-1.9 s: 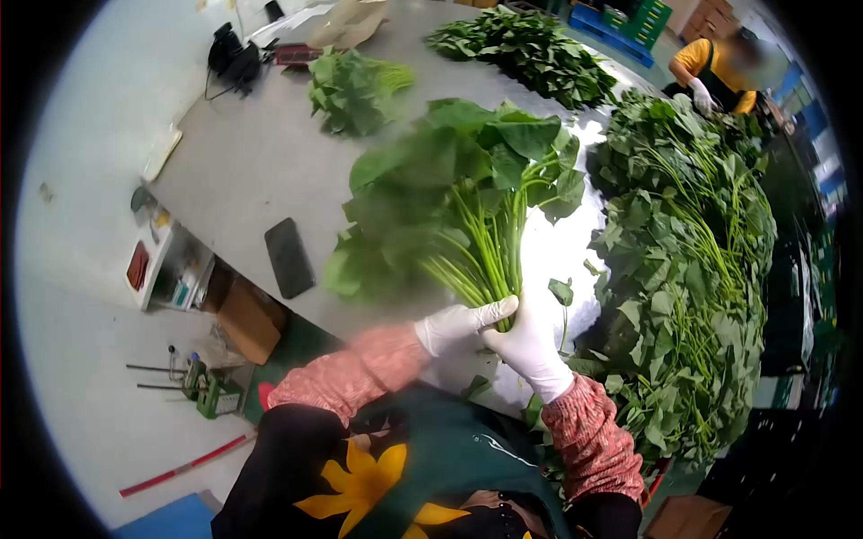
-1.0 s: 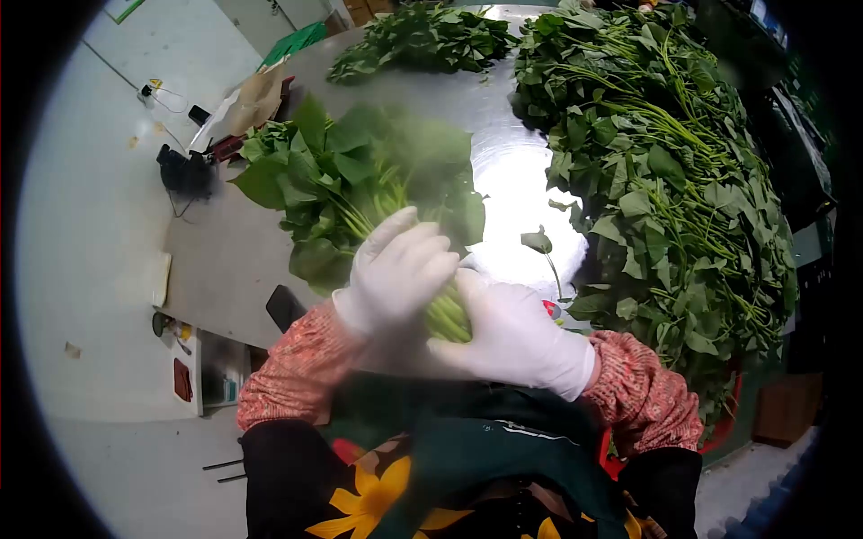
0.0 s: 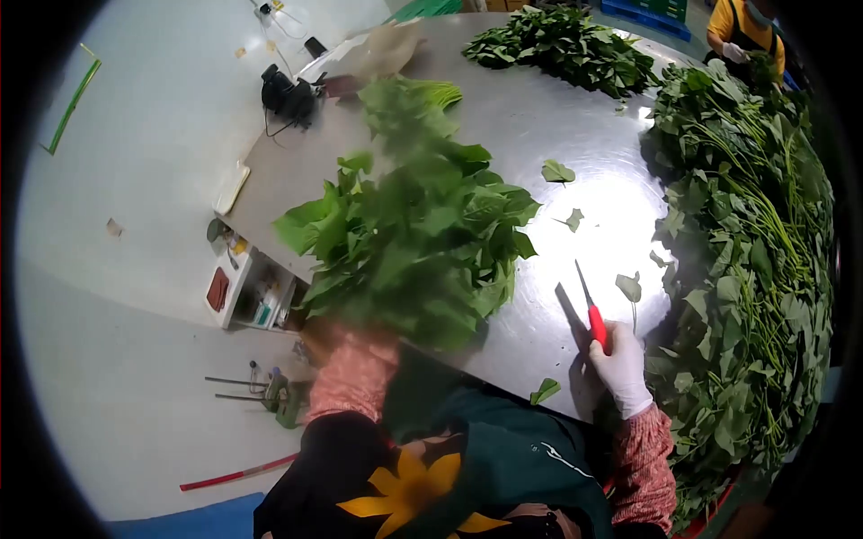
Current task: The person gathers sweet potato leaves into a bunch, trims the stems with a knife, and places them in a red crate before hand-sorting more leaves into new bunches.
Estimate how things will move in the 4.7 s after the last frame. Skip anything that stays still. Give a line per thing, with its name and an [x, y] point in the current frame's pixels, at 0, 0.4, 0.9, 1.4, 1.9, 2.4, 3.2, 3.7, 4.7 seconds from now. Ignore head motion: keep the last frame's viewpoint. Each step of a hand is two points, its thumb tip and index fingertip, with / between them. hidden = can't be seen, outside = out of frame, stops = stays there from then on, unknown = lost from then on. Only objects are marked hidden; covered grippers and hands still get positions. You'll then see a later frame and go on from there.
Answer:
large bunch of sweet potato leaves: [411, 243] [417, 246] [457, 278] [682, 445] [690, 506] [668, 501] [686, 505] [669, 435] [496, 131]
red utility knife: [595, 317] [619, 321] [687, 359] [718, 466] [701, 520] [679, 533] [719, 515] [737, 487] [690, 326]
left hand: [385, 219]/[391, 210] [393, 227]/[402, 219] [446, 218]/[466, 210] [710, 455]/[717, 447] [700, 524]/[703, 520] [683, 512]/[685, 508] [714, 524]/[719, 510] [732, 413]/[748, 378] [492, 86]/[481, 90]
right hand: [598, 343]/[606, 327] [621, 338]/[614, 332] [669, 360]/[671, 354] [716, 471]/[730, 470] [700, 524]/[705, 531] [683, 535]/[686, 538] [718, 526]/[733, 525] [737, 484]/[741, 483] [680, 324]/[684, 307]

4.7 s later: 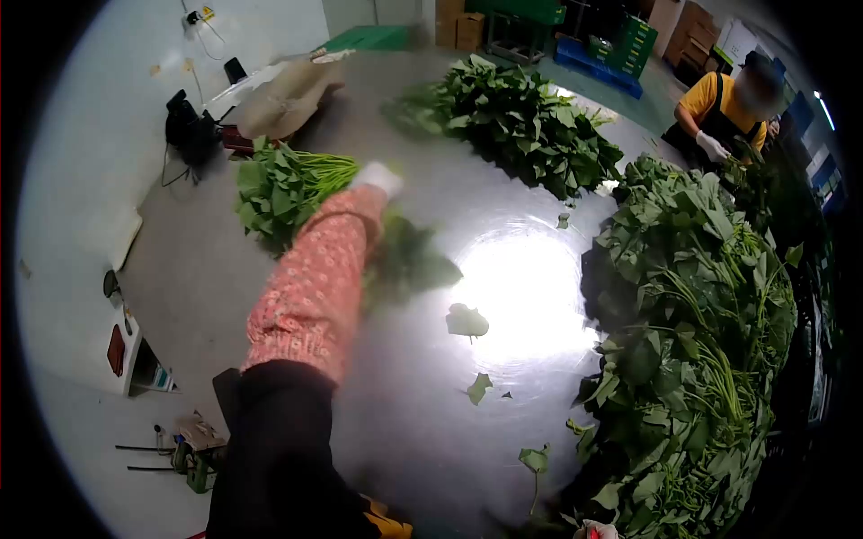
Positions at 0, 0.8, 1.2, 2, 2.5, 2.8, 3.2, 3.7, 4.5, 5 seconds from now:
large bunch of sweet potato leaves: [394, 249] [381, 217] stops
red utility knife: [592, 532] [506, 512] [458, 483] [448, 497] stops
small bunch of sweet potato leaves: hidden hidden hidden outside outside outside outside hidden [722, 534] [675, 524]
left hand: [399, 177]/[386, 178] [388, 91]/[383, 91] [458, 422]/[464, 393] outside/[584, 529] [533, 537]/[544, 529] outside outside outside outside [679, 528]/[668, 532]
right hand: [580, 534]/[588, 523] [514, 533]/[532, 511] outside/[486, 523] outside outside outside outside/[693, 535] outside outside unknown

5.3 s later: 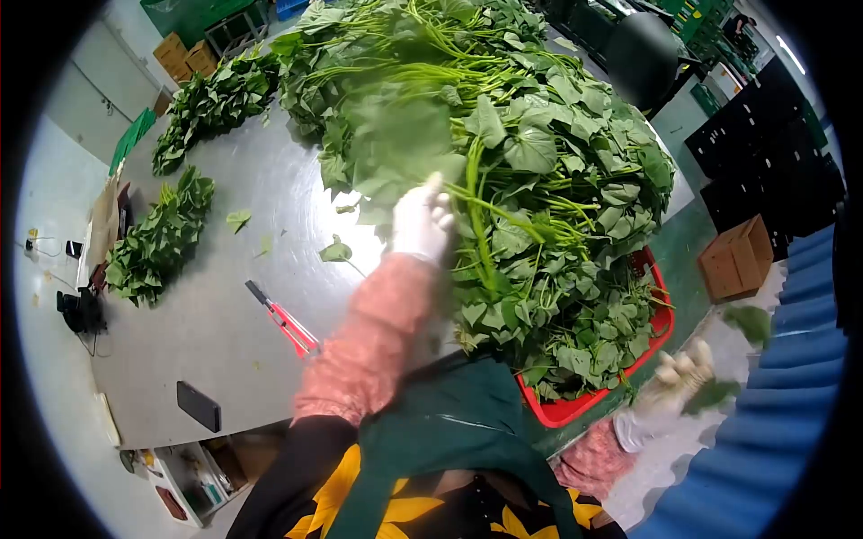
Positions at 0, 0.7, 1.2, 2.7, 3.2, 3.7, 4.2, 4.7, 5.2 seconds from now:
small bunch of sweet potato leaves: [418, 168] [536, 180] [552, 187] [469, 211] [449, 204] [516, 220] [414, 163] [435, 161] [411, 192]
left hand: [434, 174]/[431, 187] [478, 249]/[479, 237] [537, 272]/[543, 267] [504, 272]/[506, 282] [493, 259]/[494, 276] [525, 310]/[526, 323] [465, 241]/[478, 239] [470, 245]/[481, 265] [464, 254]/[484, 274]
right hand: [686, 360]/[696, 343] [578, 267]/[555, 261] [615, 286]/[578, 289] [616, 290]/[638, 274] [613, 289]/[598, 293] [539, 274]/[536, 270] [627, 323]/[645, 323] [487, 319]/[499, 283] [498, 322]/[498, 300]

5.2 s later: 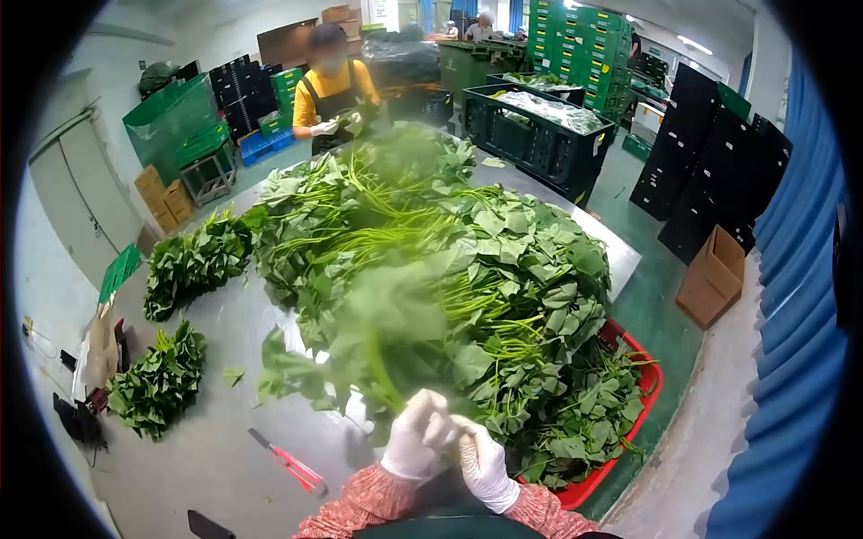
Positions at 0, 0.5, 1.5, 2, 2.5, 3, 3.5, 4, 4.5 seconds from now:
small bunch of sweet potato leaves: [371, 353] [355, 378] [362, 373] [354, 376] [350, 375] [320, 389] [287, 394] [262, 401] [269, 406]
leafy sweet potato sprig: hidden hidden hidden hidden hidden [427, 360] [396, 341] [375, 347] [425, 319]
left hand: [420, 391]/[438, 403] [406, 398]/[431, 415] [416, 401]/[438, 417] [408, 403]/[429, 418] [405, 405]/[422, 419] [377, 404]/[396, 415] [355, 407]/[375, 416] [342, 409]/[360, 415] [344, 414]/[364, 423]
right hand: [461, 436]/[459, 420] [460, 445]/[461, 416] [448, 451]/[447, 427] [440, 453]/[438, 433] [436, 453]/[431, 439] [483, 425]/[479, 408] [471, 353]/[465, 341] [434, 350]/[432, 343] [469, 373]/[461, 368]

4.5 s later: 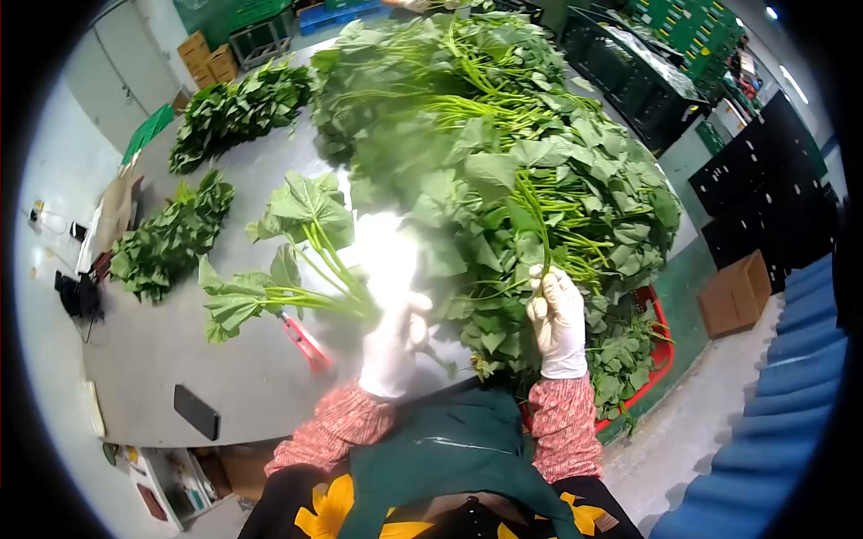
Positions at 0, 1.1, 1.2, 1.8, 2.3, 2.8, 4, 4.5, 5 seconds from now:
small bunch of sweet potato leaves: [305, 267] [351, 265] [353, 263] [426, 270] [430, 273] [421, 271] [365, 256] [339, 252] [324, 241]
leafy sweet potato sprig: [519, 202] [458, 244] [437, 256] [474, 286] [473, 293] [484, 280] hidden hidden hidden
left hand: [400, 291]/[420, 307] [452, 312]/[459, 306] [453, 316]/[461, 314] [489, 346]/[491, 350] [498, 358]/[502, 361] [485, 342]/[484, 342] [444, 314]/[461, 311] [425, 309]/[443, 306] [406, 289]/[424, 287]
right hand: [549, 277]/[540, 269] [479, 348]/[467, 352] [469, 352]/[460, 357] [491, 332]/[491, 317] [615, 329]/[586, 307] [493, 382]/[495, 364] [548, 235]/[554, 200] [514, 296]/[520, 259] [496, 127]/[487, 90]

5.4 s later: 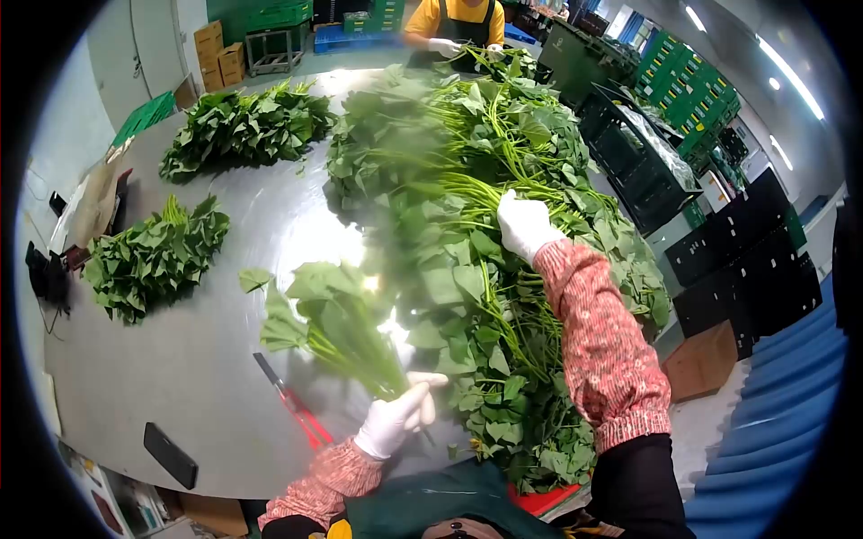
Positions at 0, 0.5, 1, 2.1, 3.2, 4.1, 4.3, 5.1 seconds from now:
small bunch of sweet potato leaves: [337, 326] [336, 340] [374, 350] [380, 358] [383, 370] [382, 361] [383, 361] [416, 379]
handful of long sweet potato stems: [452, 193] [563, 160] [548, 311] [568, 342] stops
leafy sweet potato sprig: hidden hidden hidden [573, 347] [611, 470] [550, 348] [528, 357] [472, 383]
left hand: [423, 387]/[443, 381] [433, 403]/[449, 397] [461, 412]/[471, 406] [464, 417]/[475, 412] [464, 430]/[475, 426] [459, 425]/[471, 420] [458, 425]/[468, 419] [476, 443]/[482, 440]
right hand: [514, 223]/[516, 196] [643, 239]/[645, 195] [585, 369]/[583, 355] [566, 392]/[575, 383] [538, 446]/[548, 438] [531, 436]/[539, 432] [532, 436]/[536, 431] [483, 465]/[485, 454]

